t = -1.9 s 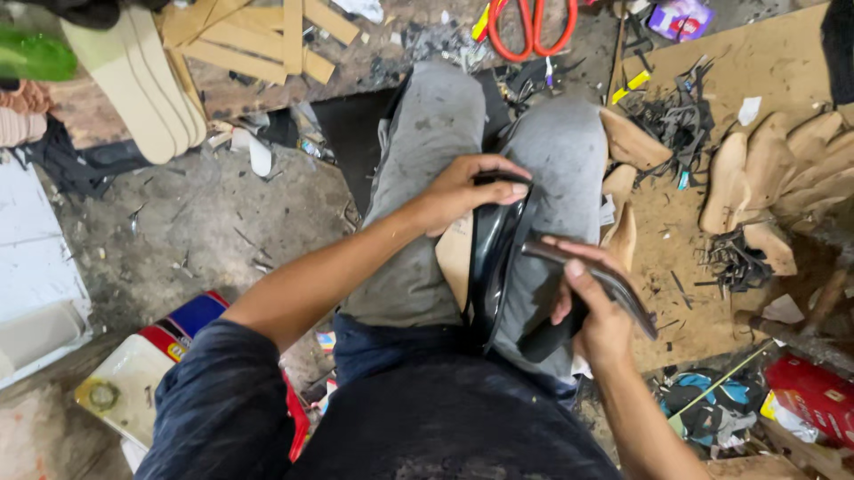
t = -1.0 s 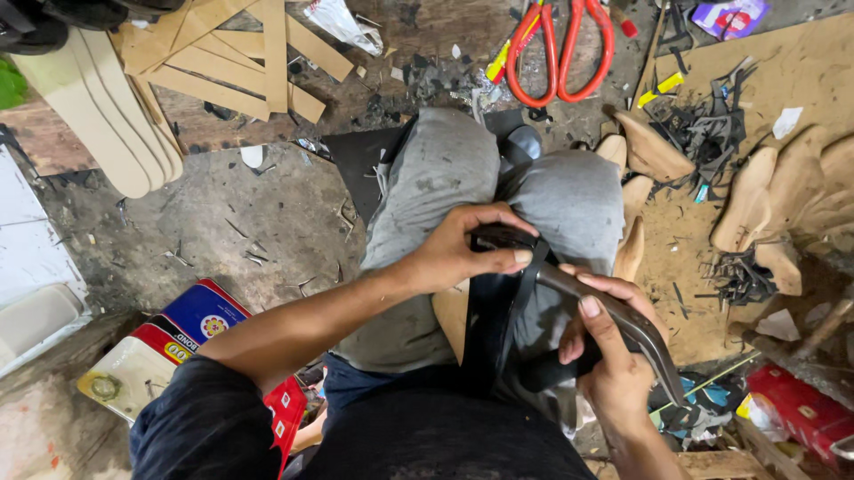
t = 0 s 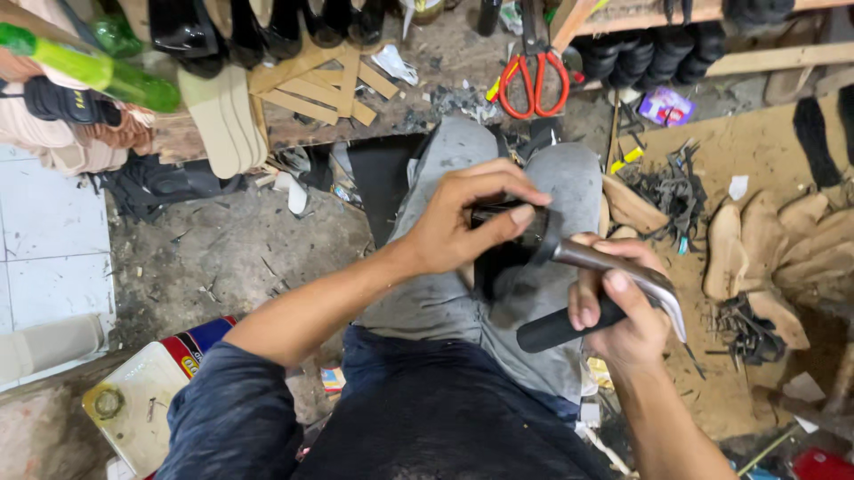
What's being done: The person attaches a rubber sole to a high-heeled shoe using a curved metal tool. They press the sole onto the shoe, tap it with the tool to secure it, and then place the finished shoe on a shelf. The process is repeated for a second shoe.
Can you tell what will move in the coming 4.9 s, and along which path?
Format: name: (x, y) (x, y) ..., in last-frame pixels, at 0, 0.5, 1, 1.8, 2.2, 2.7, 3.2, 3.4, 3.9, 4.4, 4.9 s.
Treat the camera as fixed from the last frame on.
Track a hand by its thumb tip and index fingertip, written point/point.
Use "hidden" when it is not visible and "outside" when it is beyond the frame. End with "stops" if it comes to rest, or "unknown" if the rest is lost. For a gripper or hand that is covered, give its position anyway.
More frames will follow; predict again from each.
glossy black shoe with rubber sole on wooden last: (507, 253) (531, 230) (539, 230) (531, 234) (519, 239) (498, 264) (510, 259) (507, 256) (508, 261) (507, 264) (509, 269)
curved metal cobbler's hammer with black handle: (617, 280) (616, 297) (613, 301) (636, 314) (646, 281) (604, 352) (602, 372) (598, 359) (598, 330) (601, 306) (594, 277)
left hand: (512, 218)/(528, 209) (551, 209)/(544, 206) (553, 232)/(542, 223) (539, 257)/(533, 244) (529, 249)/(523, 244) (484, 270)/(490, 256) (507, 289)/(522, 283) (504, 288)/(514, 276) (502, 294)/(505, 273) (503, 300)/(498, 271) (505, 301)/(501, 274)
right hand: (619, 282)/(605, 250) (614, 301)/(613, 268) (620, 306)/(609, 274) (617, 316)/(608, 286) (609, 289)/(596, 262) (601, 348)/(582, 327) (569, 365)/(567, 345) (567, 353)/(561, 338) (570, 321)/(565, 310) (559, 304)/(557, 293) (561, 264)/(562, 254)

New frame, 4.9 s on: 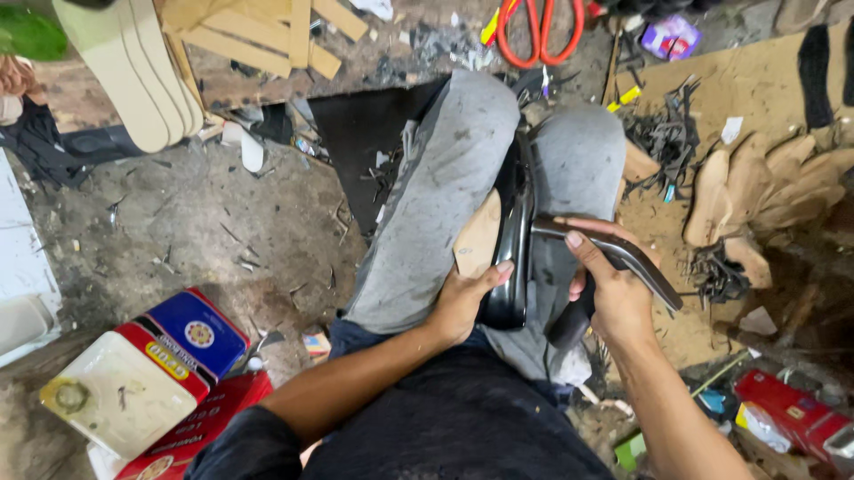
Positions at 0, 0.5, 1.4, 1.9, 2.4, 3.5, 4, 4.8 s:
glossy black shoe with rubber sole on wooden last: (502, 233) (498, 229) (510, 233) (502, 223) (514, 240) (594, 132) (597, 176) (542, 112)
curved metal cobbler's hammer with black handle: (603, 253) (615, 187) (644, 183) (648, 177) (640, 242) (664, 202) (675, 193) (669, 299)
left hand: (498, 269)/(492, 238) (500, 262)/(500, 240) (511, 279)/(506, 248) (501, 263)/(503, 240) (500, 275)/(510, 242) (561, 83)/(529, 64) (565, 131)/(510, 82) (453, 48)/(458, 55)
right hand: (567, 239)/(567, 225) (564, 184)/(564, 171) (579, 187)/(579, 174) (583, 183)/(579, 167) (617, 221)/(629, 225) (628, 210)/(625, 219) (639, 204)/(626, 215) (611, 267)/(604, 231)

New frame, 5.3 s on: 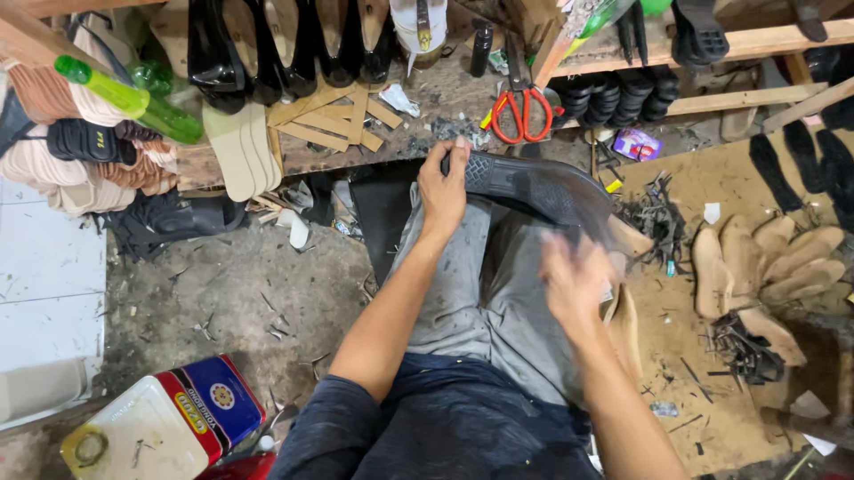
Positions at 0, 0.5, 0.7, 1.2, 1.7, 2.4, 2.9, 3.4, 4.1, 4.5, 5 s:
glossy black shoe with rubber sole on wooden last: (531, 187) (530, 182) (530, 188) (522, 186) (519, 188) (519, 187) (516, 188) (511, 185) (518, 194) (515, 191) (519, 183)
curved metal cobbler's hammer with black handle: (587, 229) (570, 218) (704, 290) (602, 237) (721, 289) (674, 216) (637, 179) (576, 163) (669, 254) (646, 232) (628, 220)
right hand: (542, 226)/(551, 243) (545, 241)/(554, 235) (618, 263)/(597, 265) (574, 259)/(580, 272) (649, 279)/(622, 295) (607, 209)/(616, 195) (583, 187)/(582, 168) (537, 172)/(539, 155) (621, 249)/(623, 229) (601, 237)/(598, 211) (580, 216)/(585, 191)

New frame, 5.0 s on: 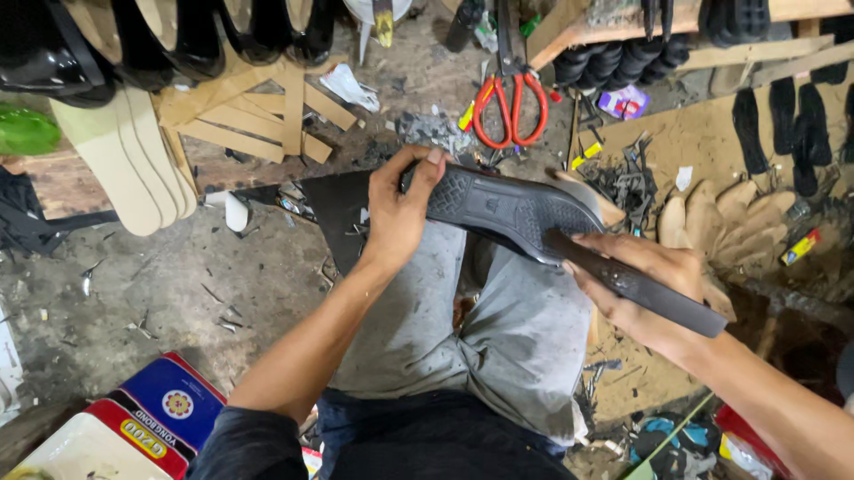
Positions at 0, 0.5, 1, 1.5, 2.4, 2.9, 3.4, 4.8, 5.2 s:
glossy black shoe with rubber sole on wooden last: (504, 211) (491, 200) (512, 201) (514, 200) (516, 204) (519, 202) (523, 202) (512, 255) (528, 272)
curved metal cobbler's hammer with black handle: (632, 284) (561, 243) outside (659, 371) (852, 453) (797, 469) (582, 344) outside outside
left hand: (437, 155)/(444, 164) (438, 156)/(445, 162) (429, 146)/(442, 155) (429, 146)/(444, 151) (423, 139)/(456, 154) (420, 133)/(459, 152) (433, 134)/(454, 148) (399, 178)/(479, 205) (545, 418)/(539, 247)
right hand: (575, 267)/(585, 238) (509, 236)/(514, 207) (710, 406)/(697, 363) (598, 331)/(604, 307) (815, 451)/(760, 382) (622, 378)/(623, 336) (528, 316)/(536, 298) (529, 305)/(581, 266) (519, 301)/(567, 238)

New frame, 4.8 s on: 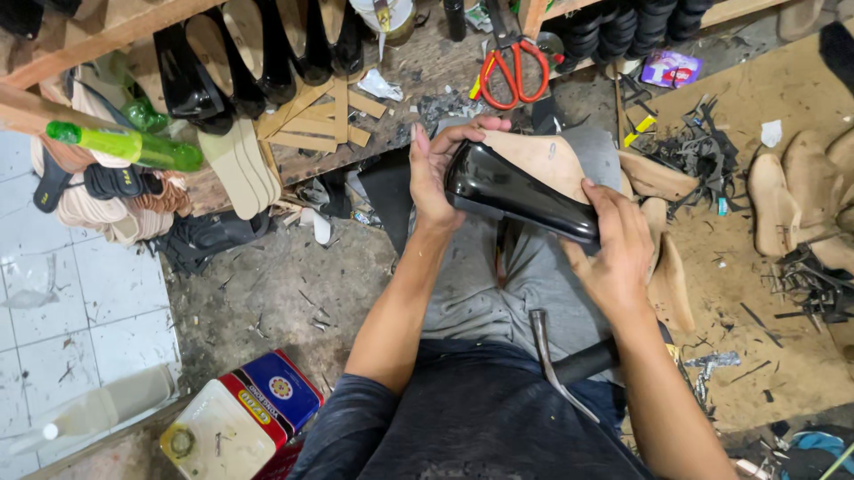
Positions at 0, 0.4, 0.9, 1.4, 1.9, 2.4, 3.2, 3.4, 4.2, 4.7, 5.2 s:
glossy black shoe with rubber sole on wooden last: (523, 184) (513, 167) (521, 185) (575, 150) (635, 164) (622, 174) (614, 203) (578, 190) (717, 67) (465, 161) (287, 100)
left hand: (413, 130)/(482, 141) (511, 246)/(481, 105) (532, 221)/(523, 139) (522, 218)/(486, 145) (476, 174)/(467, 141) (530, 211)/(507, 157) (611, 250)/(621, 205) (545, 198)/(560, 159) (462, 235)/(462, 208) (477, 222)/(429, 170) (299, 127)/(295, 108)
right hand: (556, 239)/(591, 183) (538, 228)/(568, 156) (515, 249)/(548, 169) (595, 185)/(643, 137) (755, 211)/(724, 154) (724, 195)/(678, 168) (659, 188)/(610, 178) (656, 198)/(609, 184) (748, 186)/(694, 114) (490, 233)/(508, 167) (527, 214)/(532, 167)

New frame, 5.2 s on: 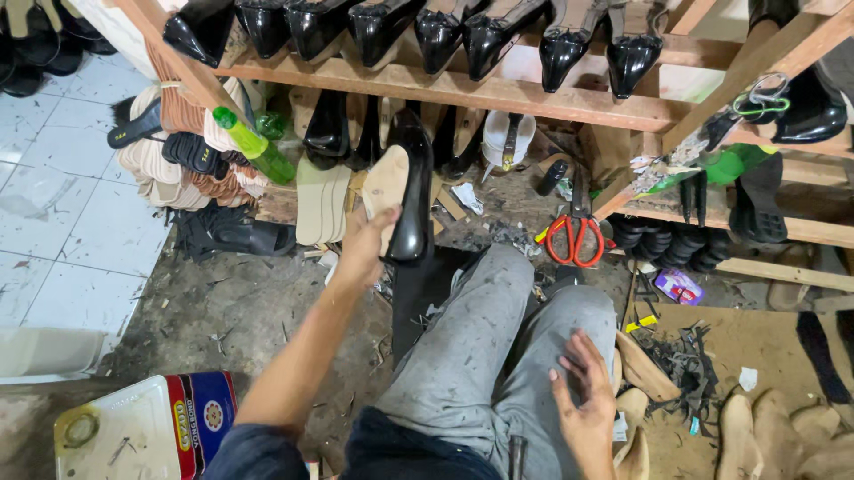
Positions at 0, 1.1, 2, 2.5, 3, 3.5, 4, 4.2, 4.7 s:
glossy black shoe with rubber sole on wooden last: (398, 187) (361, 129) stops
glossy black soleless shoe on wooden last: (807, 100) (807, 100) (807, 100) (807, 100) (799, 114) (623, 340) (506, 340) stops
left hand: (398, 211)/(400, 194) (413, 206)/(407, 176) (509, 322)/(517, 285) (512, 319)/(520, 286) (508, 319)/(518, 285) (543, 283)/(557, 270) (499, 285)/(519, 288) (502, 280)/(522, 283) (497, 277)/(517, 276)
right hand: (551, 370)/(571, 332) (564, 364)/(565, 350) (719, 252)/(723, 233) (827, 150)/outside (827, 121)/(830, 116) (634, 403)/(648, 382) (813, 214)/(831, 196) outside (842, 271)/(853, 227)

